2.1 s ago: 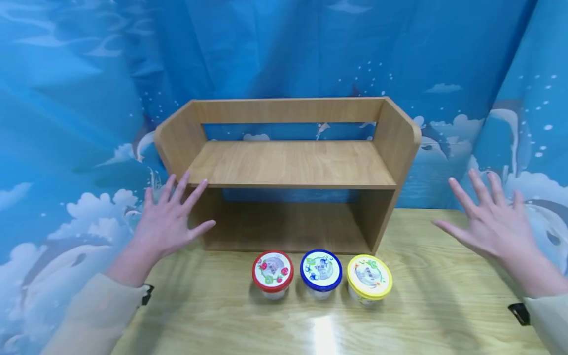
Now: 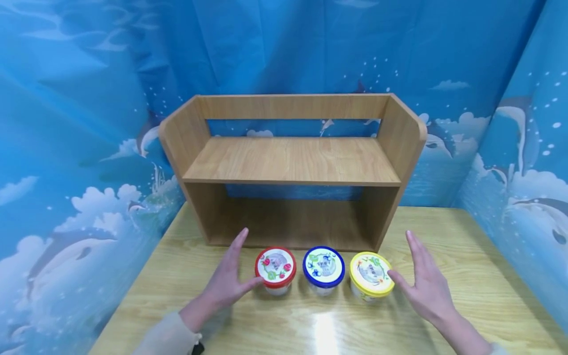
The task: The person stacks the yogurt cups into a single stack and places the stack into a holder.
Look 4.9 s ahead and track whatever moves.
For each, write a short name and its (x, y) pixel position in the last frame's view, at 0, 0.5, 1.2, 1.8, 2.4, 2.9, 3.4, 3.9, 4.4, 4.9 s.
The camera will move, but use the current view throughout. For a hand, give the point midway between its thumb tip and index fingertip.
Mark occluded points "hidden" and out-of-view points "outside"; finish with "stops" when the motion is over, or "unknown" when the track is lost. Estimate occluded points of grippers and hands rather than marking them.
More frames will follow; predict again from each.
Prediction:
yogurt cup with yellow lid: (372, 277) (372, 277) (371, 276) (371, 276) (372, 276) (372, 275) (379, 267) (374, 250) (354, 245) (332, 243)
left hand: (254, 256) (265, 264) (269, 268) stops
right hand: (398, 252) (387, 262) (379, 272) (377, 276) (378, 276) (379, 275) (385, 267) (381, 251) (360, 244) (338, 239)

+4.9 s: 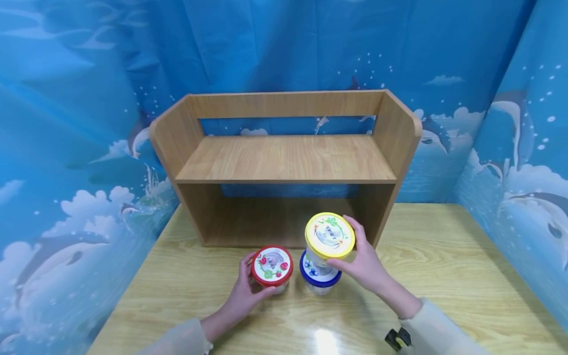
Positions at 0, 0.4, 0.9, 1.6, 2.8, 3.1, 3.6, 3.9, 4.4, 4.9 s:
yogurt cup with red lid: (272, 270) (272, 270) (272, 271) (272, 277) (273, 283) stops
yogurt cup with yellow lid: (328, 242) (313, 238) (294, 239) (277, 247) (271, 253) stops
right hand: (335, 238) (319, 236) (298, 238) (282, 242) (282, 243) (297, 241) (320, 243) (326, 249) (330, 261) (327, 265)

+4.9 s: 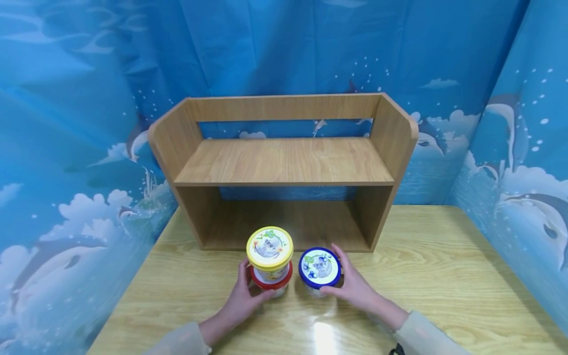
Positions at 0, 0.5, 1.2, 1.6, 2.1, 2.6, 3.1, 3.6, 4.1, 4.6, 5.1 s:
yogurt cup with blue lid: (319, 271) (319, 271) (323, 266) (330, 251) (330, 236) (322, 223) (308, 211) (287, 217) (273, 225) (269, 229) (267, 231)
right hand: (326, 266) (322, 268) (327, 262) (334, 246) (334, 231) (328, 215) (315, 201) (293, 206) (277, 215) (273, 219) (271, 221)

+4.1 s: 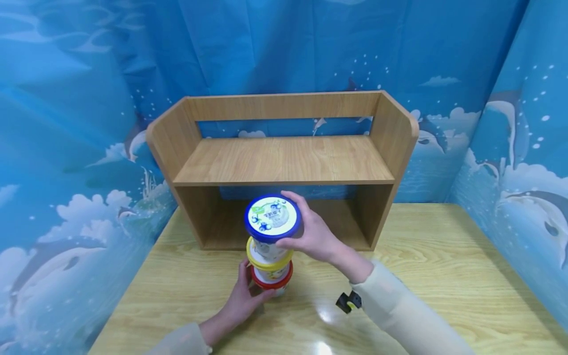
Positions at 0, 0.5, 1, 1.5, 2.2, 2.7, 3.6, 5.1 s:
right hand: (277, 214) (273, 218) (271, 220) (283, 216) (338, 188) (391, 151) (407, 123) (408, 124)

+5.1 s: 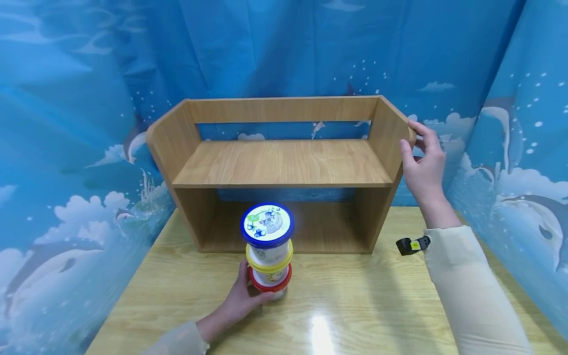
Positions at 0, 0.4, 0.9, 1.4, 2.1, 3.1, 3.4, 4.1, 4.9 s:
yogurt cup with red lid: (272, 287) (272, 286) (272, 275) (274, 257) (276, 227) (270, 188) (270, 175) (277, 168) (278, 159)
yogurt cup with yellow lid: (270, 270) (271, 268) (270, 254) (271, 231) (276, 196) (266, 145) (266, 131) (274, 127) (276, 119)
yogurt cup with blue lid: (268, 234) (269, 230) (267, 213) (268, 185) (275, 142) (260, 81) (260, 66) (271, 72) (274, 68)
left hand: (264, 275) (266, 274) (265, 262) (265, 241) (269, 208) (261, 164) (261, 152) (269, 148) (270, 140)

